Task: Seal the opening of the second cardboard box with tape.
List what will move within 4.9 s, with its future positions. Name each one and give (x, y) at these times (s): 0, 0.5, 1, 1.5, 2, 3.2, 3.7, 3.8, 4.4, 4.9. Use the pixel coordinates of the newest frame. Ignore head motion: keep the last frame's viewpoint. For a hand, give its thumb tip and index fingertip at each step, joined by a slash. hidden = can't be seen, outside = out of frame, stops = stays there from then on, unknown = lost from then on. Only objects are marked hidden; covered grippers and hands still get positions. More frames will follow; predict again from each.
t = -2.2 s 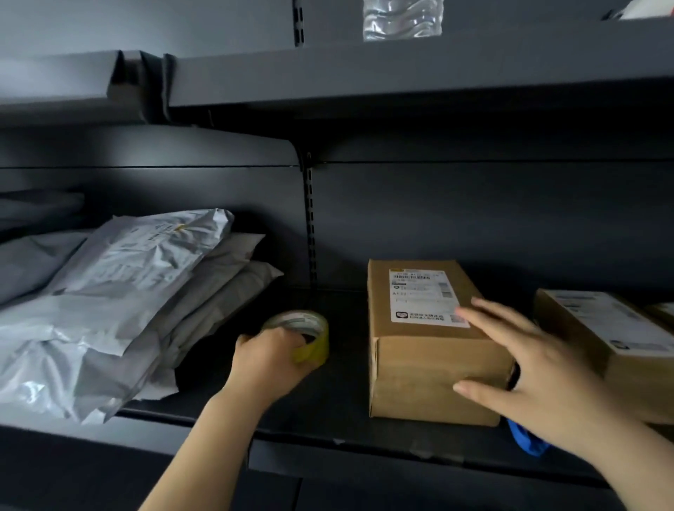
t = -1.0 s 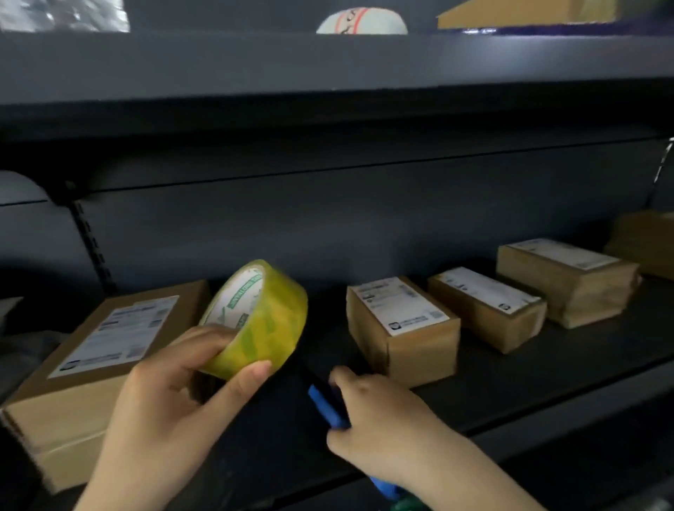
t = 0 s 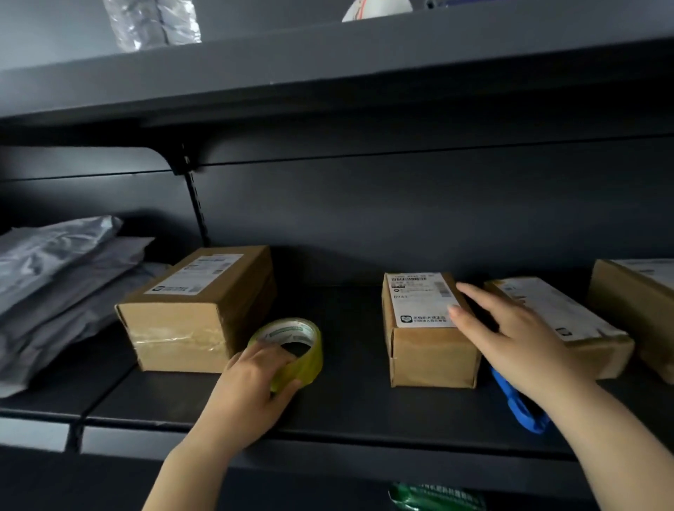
yellowish packing tape roll: (288, 352) (274, 355) (274, 355) (293, 345) (271, 315) (285, 248) (272, 271) (273, 285) (309, 326) (309, 329)
small labeled cardboard box with punctured end: (430, 329) (419, 327) (409, 307) (393, 329) (393, 329) (393, 329) (393, 329) (393, 329) (397, 326) (388, 323)
left hand: (297, 385)/(297, 368) (374, 299)/(368, 301) (394, 352)/(361, 279) (318, 335)/(303, 314) (309, 348)/(292, 336) (309, 241)/(292, 248) (310, 227)/(291, 253) (321, 241)/(299, 266) (351, 288)/(331, 303) (350, 287)/(332, 301)
right hand: (448, 307)/(452, 276) (426, 302)/(424, 307) (409, 361)/(446, 283) (443, 326)/(481, 270) (399, 285)/(424, 216) (370, 220)/(371, 223) (449, 241)/(451, 240) (450, 253)/(455, 253) (441, 282)/(435, 279) (410, 284)/(387, 274)

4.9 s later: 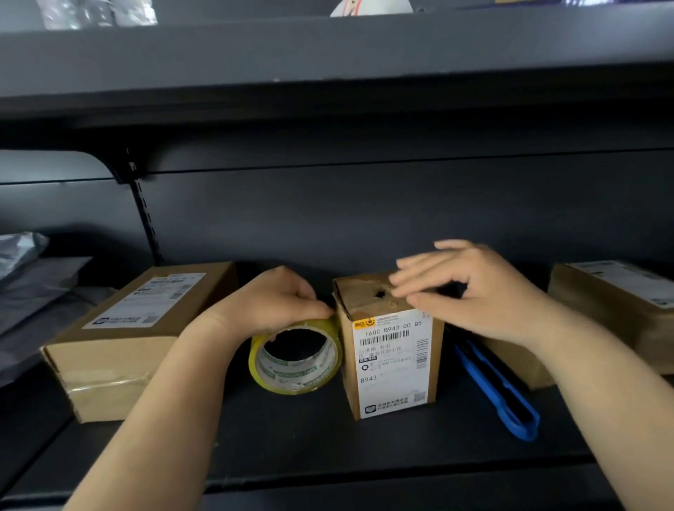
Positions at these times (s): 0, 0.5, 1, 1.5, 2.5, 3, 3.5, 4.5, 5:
yellowish packing tape roll: (295, 355) (300, 355) (312, 369) (313, 368) (315, 355) (322, 354) (328, 354) (217, 372) (236, 391)
blue utility knife: (495, 389) (495, 389) (495, 389) (481, 352) (497, 405) (506, 432) (502, 424) stops
small labeled cardboard box with punctured end: (389, 346) (389, 345) (389, 333) (391, 333) (399, 321) (409, 323) (415, 332) (382, 349) (385, 349)
left hand: (335, 305)/(316, 321) (324, 307)/(332, 300) (337, 308)/(344, 312) (339, 298)/(347, 307) (346, 289)/(351, 300) (352, 297)/(354, 301) (358, 301)/(358, 300) (293, 334)/(292, 330) (303, 311)/(296, 282)
right hand: (405, 300)/(381, 292) (427, 316)/(421, 291) (469, 279)/(459, 256) (453, 354)/(473, 351) unknown

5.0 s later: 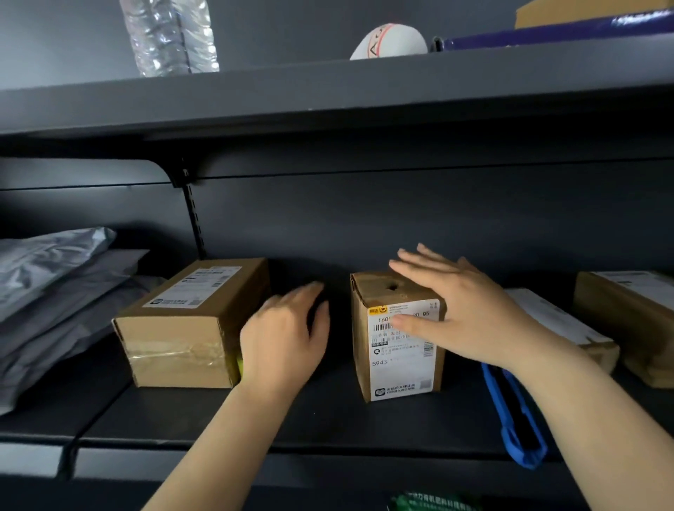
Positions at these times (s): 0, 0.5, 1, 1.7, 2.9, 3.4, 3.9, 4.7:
yellowish packing tape roll: (240, 365) (240, 365) (240, 365) (282, 343) (326, 252) (301, 298) (315, 312) (255, 308)
small labeled cardboard box with punctured end: (397, 337) (399, 343) (398, 333) (398, 333) (398, 333) (398, 333) (400, 330) (401, 307)
left hand: (326, 302)/(321, 276) (381, 292)/(389, 270) (346, 288)/(343, 250) (298, 347)/(289, 320) (340, 234)/(308, 249) (324, 254)/(317, 274) (341, 274)/(335, 288) (280, 273)/(274, 301)
right hand: (388, 316)/(380, 249) (376, 321)/(373, 268) (439, 324)/(457, 274) (397, 290)/(409, 250) (414, 200)/(416, 214) (443, 272)/(444, 275) (443, 294)/(450, 295) (403, 317)/(383, 240)

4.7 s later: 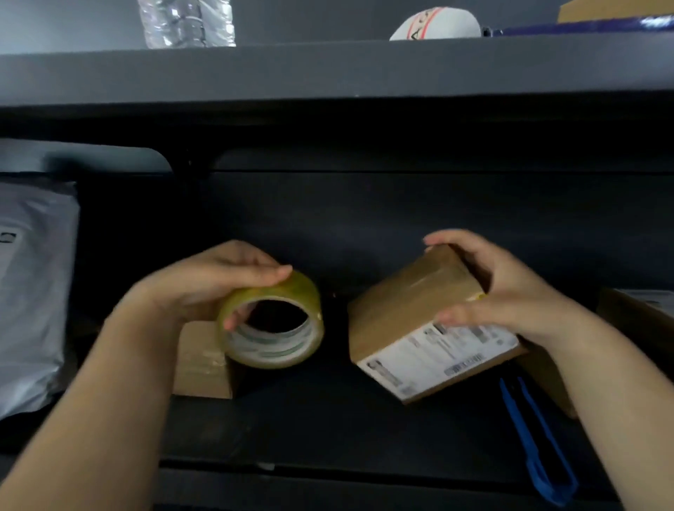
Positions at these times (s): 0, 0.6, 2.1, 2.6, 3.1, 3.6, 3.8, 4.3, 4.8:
yellowish packing tape roll: (271, 320) (310, 359) (324, 342) (342, 314) (298, 370) (319, 356) (328, 365) (260, 325) (325, 359)
small labeled cardboard box with punctured end: (435, 326) (429, 371) (438, 348) (429, 335) (422, 353) (437, 372) (427, 368) (402, 321) (435, 348)
left hand: (299, 281)/(287, 309) (354, 342)/(336, 343) (386, 308)/(336, 327) (338, 286)/(323, 319) (348, 337)/(308, 351) (370, 332)/(330, 336) (371, 319)/(329, 348) (324, 284)/(263, 307) (384, 319)/(328, 336)
right hand: (432, 335)/(409, 248) (468, 406)/(438, 305) (478, 379)/(433, 262) (409, 363)/(376, 266) (458, 368)/(428, 288) (398, 406)/(360, 298) (372, 392)/(344, 303) (402, 325)/(383, 237) (452, 359)/(429, 253)

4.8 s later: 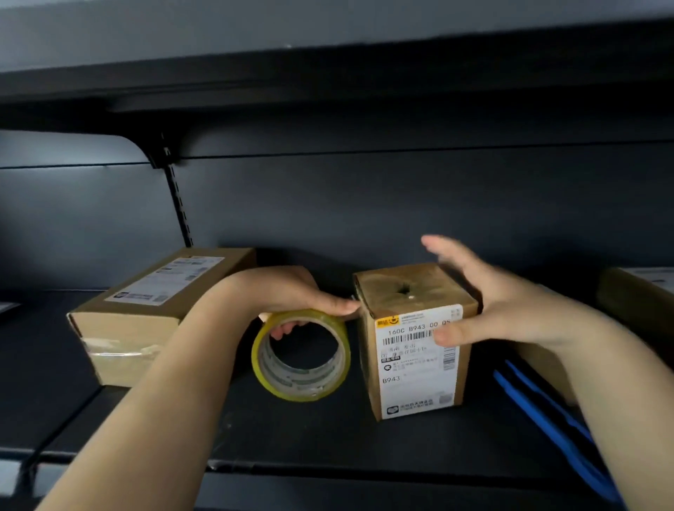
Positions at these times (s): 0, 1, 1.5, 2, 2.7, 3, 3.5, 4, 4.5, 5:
yellowish packing tape roll: (301, 354) (360, 362) (374, 367) (379, 368) (363, 366) (374, 371) (369, 360) (299, 340) (255, 376) (255, 376)
blue utility knife: (552, 424) (552, 424) (552, 424) (553, 335) (535, 369) (549, 440) (548, 464) stops
small labeled cardboard box with punctured end: (414, 340) (415, 322) (424, 315) (432, 314) (427, 292) (431, 295) (419, 298) (397, 339) (411, 334) (408, 332)
left hand: (365, 310)/(308, 329) (389, 311)/(391, 308) (401, 304)/(397, 304) (399, 292)/(403, 307) (377, 288)/(388, 297) (386, 294)/(394, 298) (385, 292)/(380, 314) (294, 288)/(293, 291) (334, 280)/(332, 253) (398, 284)/(372, 249)
right hand: (434, 351)/(413, 237) (400, 315)/(377, 240) (496, 253)/(495, 244) (530, 336)/(535, 298) (492, 359)/(472, 344) (499, 371)/(518, 393) (399, 280)/(404, 232) (373, 302)/(380, 252) (405, 283)/(395, 233) (395, 310)/(427, 249)

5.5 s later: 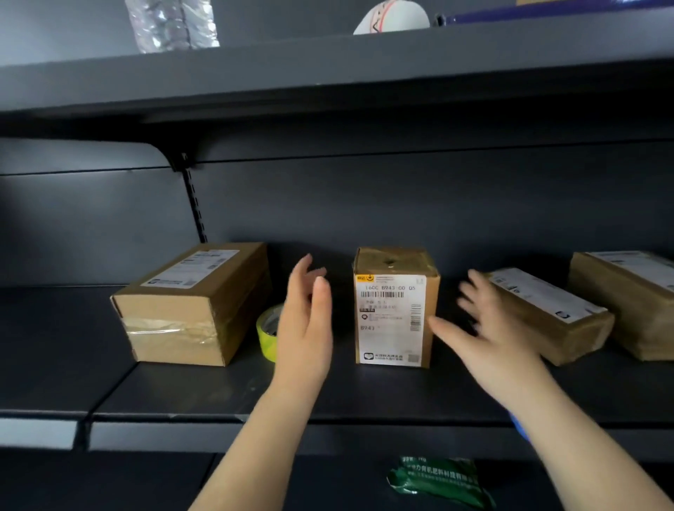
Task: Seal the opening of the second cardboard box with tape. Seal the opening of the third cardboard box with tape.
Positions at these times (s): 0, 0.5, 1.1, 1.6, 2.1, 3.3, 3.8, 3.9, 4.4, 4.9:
yellowish packing tape roll: (271, 334) (264, 303) (537, 287) (442, 305) (430, 321) (435, 329) (435, 329) (435, 329) (445, 324) (472, 269)
blue utility knife: (518, 426) (494, 325) (623, 305) (633, 335) outside stops
slim labeled cardboard box: (548, 313) (548, 313) (548, 313) (548, 313) (520, 310) (551, 280) (548, 280) (548, 281) (554, 339) (528, 336)
left hand: (324, 271)/(314, 251) (292, 326)/(277, 320) (550, 318)/(531, 312) (451, 327)/(434, 315) (444, 335)/(431, 310) (556, 317)/(504, 266) (557, 308)/(538, 291) (556, 309)/(551, 305) (465, 322)/(440, 307) (484, 286)/(478, 285)
right hand: (427, 315)/(463, 268) (487, 345)/(504, 304) (585, 305)/(587, 281) (579, 336)/(578, 300) (500, 353)/(491, 290) (579, 347)/(597, 270) (563, 360)/(568, 279) (554, 354)/(567, 280) (536, 370)/(531, 336) (516, 366)/(502, 346)

